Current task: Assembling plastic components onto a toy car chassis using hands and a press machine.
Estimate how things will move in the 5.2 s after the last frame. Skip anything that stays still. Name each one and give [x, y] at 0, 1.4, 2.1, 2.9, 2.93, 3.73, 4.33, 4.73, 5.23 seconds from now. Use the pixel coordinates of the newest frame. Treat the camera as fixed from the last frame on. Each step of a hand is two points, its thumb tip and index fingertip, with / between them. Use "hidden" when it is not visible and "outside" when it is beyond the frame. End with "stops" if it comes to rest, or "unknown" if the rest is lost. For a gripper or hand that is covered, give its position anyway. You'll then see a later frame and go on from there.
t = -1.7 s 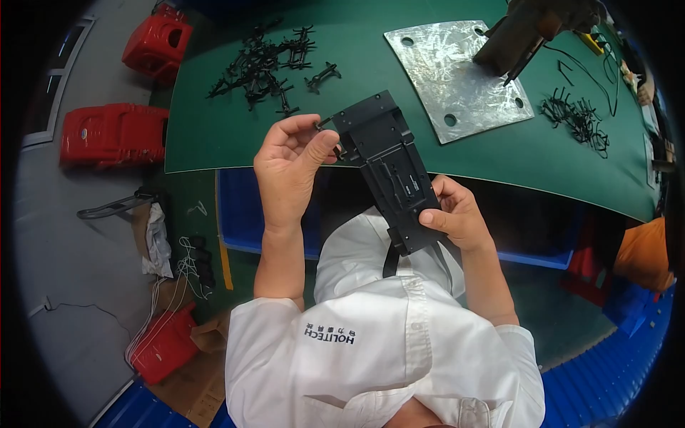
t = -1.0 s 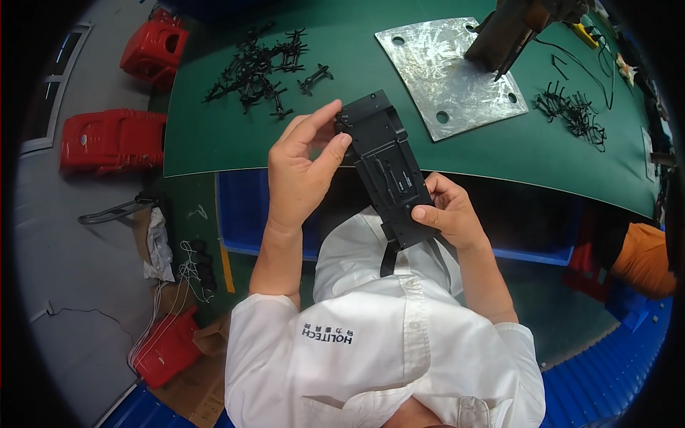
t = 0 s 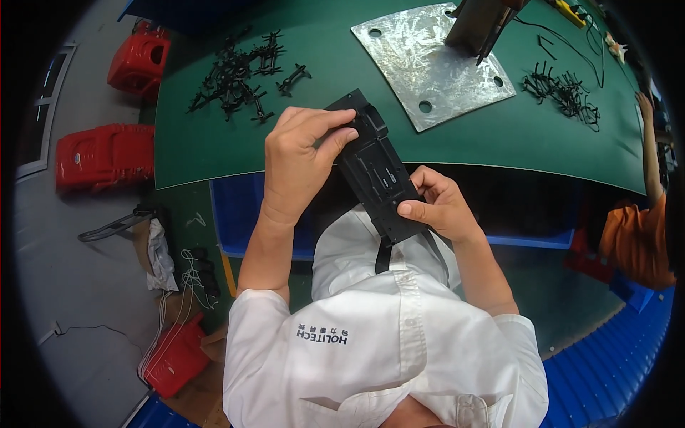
black toy car chassis: [376, 168] [374, 168] [375, 172] [372, 175] [372, 175] [351, 144] stops
small black plastic axle piece: [356, 122] [281, 124] [286, 134] [302, 137] [303, 137] [321, 171] [387, 183] [373, 185] [374, 190]
left hand: [349, 132]/[346, 112] [278, 127]/[272, 112] [282, 134]/[279, 123] [295, 139]/[294, 128] [294, 139]/[294, 128] [320, 181]/[305, 165] [376, 193]/[377, 177] [380, 199]/[372, 172] [361, 201]/[354, 177]
right hand: [402, 207]/[412, 196] [408, 204]/[414, 195] [407, 207]/[415, 197] [403, 210]/[409, 200] [402, 210]/[409, 199] [397, 161]/[381, 157] [410, 160]/[384, 155] [392, 167]/[378, 154] [394, 171]/[382, 155]

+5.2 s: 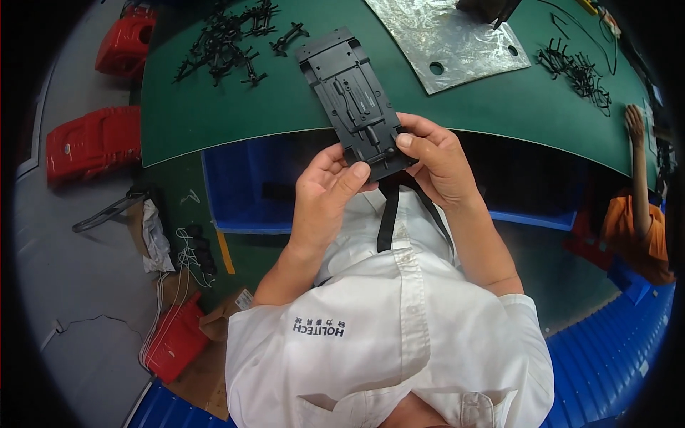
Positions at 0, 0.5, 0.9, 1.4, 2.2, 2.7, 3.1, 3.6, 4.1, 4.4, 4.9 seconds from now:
black toy car chassis: [352, 103] [363, 96] [363, 98] [361, 103] [364, 101] [364, 97] [365, 112] [401, 172] [436, 150] [406, 156] [407, 162]
small black plastic axle piece: [379, 156] [385, 159] [385, 159] [381, 154] [385, 146] [387, 137] [393, 149] [426, 142] [438, 93] [429, 109] [416, 132]
left hand: [364, 168]/[355, 143] [372, 172]/[364, 142] [368, 161]/[364, 137] [357, 154]/[364, 138] [363, 143]/[369, 131] [363, 134]/[372, 127] [352, 189]/[315, 112] [373, 193]/[416, 156] [411, 170]/[423, 107] [389, 117]/[394, 88] [392, 140]/[392, 117]
right hand: [401, 135]/[387, 118] [409, 146]/[395, 122] [407, 139]/[393, 120] [406, 133]/[391, 118] [408, 126]/[390, 113] [414, 119]/[393, 108] [425, 121]/[400, 113] [444, 115]/[415, 153] [467, 90]/[443, 81] [472, 113]/[455, 104] [468, 141]/[448, 121]

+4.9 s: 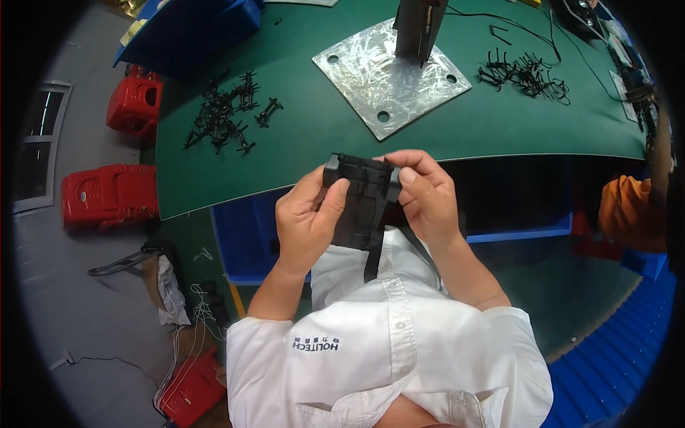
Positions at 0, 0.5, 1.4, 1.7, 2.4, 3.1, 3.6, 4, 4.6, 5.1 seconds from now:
black toy car chassis: [360, 199] [355, 229] [351, 236] [352, 239] [355, 232] [362, 229] [355, 232] [357, 231] [360, 233] [368, 224]
small black plastic axle piece: [358, 174] [356, 192] [352, 189] [354, 192] [354, 190] hidden hidden hidden hidden hidden
left hand: [344, 183]/[344, 166] [343, 190]/[353, 180] [355, 200]/[359, 190] [361, 204]/[363, 193] [353, 200]/[356, 187] [352, 199]/[353, 180] [349, 198]/[346, 181] [346, 195]/[347, 178] [338, 184]/[349, 178] [351, 168]/[359, 167]
right hand: [407, 172]/[391, 159] [365, 210]/[362, 194] [353, 218]/[356, 204] [355, 220]/[359, 208] [350, 233]/[359, 203] [389, 212]/[385, 182] [391, 198]/[372, 183] [393, 187]/[373, 175] [396, 184]/[375, 177] [408, 175]/[385, 165]

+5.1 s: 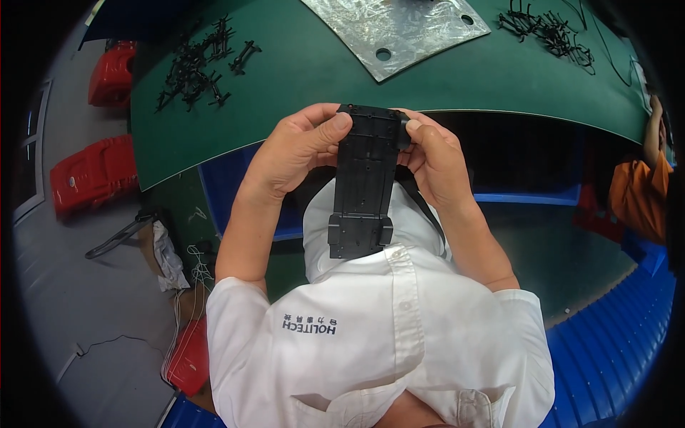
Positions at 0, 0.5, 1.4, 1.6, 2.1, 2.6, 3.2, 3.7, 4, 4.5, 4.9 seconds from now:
black toy car chassis: [364, 182] [363, 184] [365, 191] [365, 191] [374, 181] [410, 143] [435, 108] [437, 95] [436, 90] [437, 85] [437, 84]
left hand: [342, 115]/[352, 113] [341, 121]/[350, 112] [341, 128]/[354, 132] [340, 129]/[353, 136] [344, 113]/[360, 122] [376, 51]/[394, 68] [394, 14]/[410, 34] [402, 1]/[417, 20] outside/[417, 14] outside/[416, 6] outside/[419, 4]
right hand: [412, 124]/[385, 111] [410, 129]/[382, 114] [411, 134]/[382, 123] [411, 135]/[383, 125] [413, 122]/[388, 110] [458, 67]/[432, 71] [481, 35]/[454, 36] [482, 29]/[459, 28] [479, 27]/[460, 25] [482, 19]/[462, 18] [483, 20]/[464, 17]

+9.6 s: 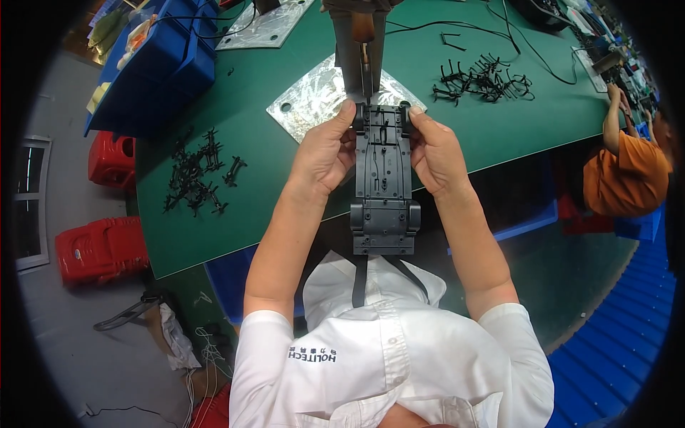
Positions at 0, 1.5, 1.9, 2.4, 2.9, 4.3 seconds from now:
black toy car chassis: [383, 179] [368, 176] stops
left hand: [349, 100]/[362, 107] [322, 107]/[337, 116] stops

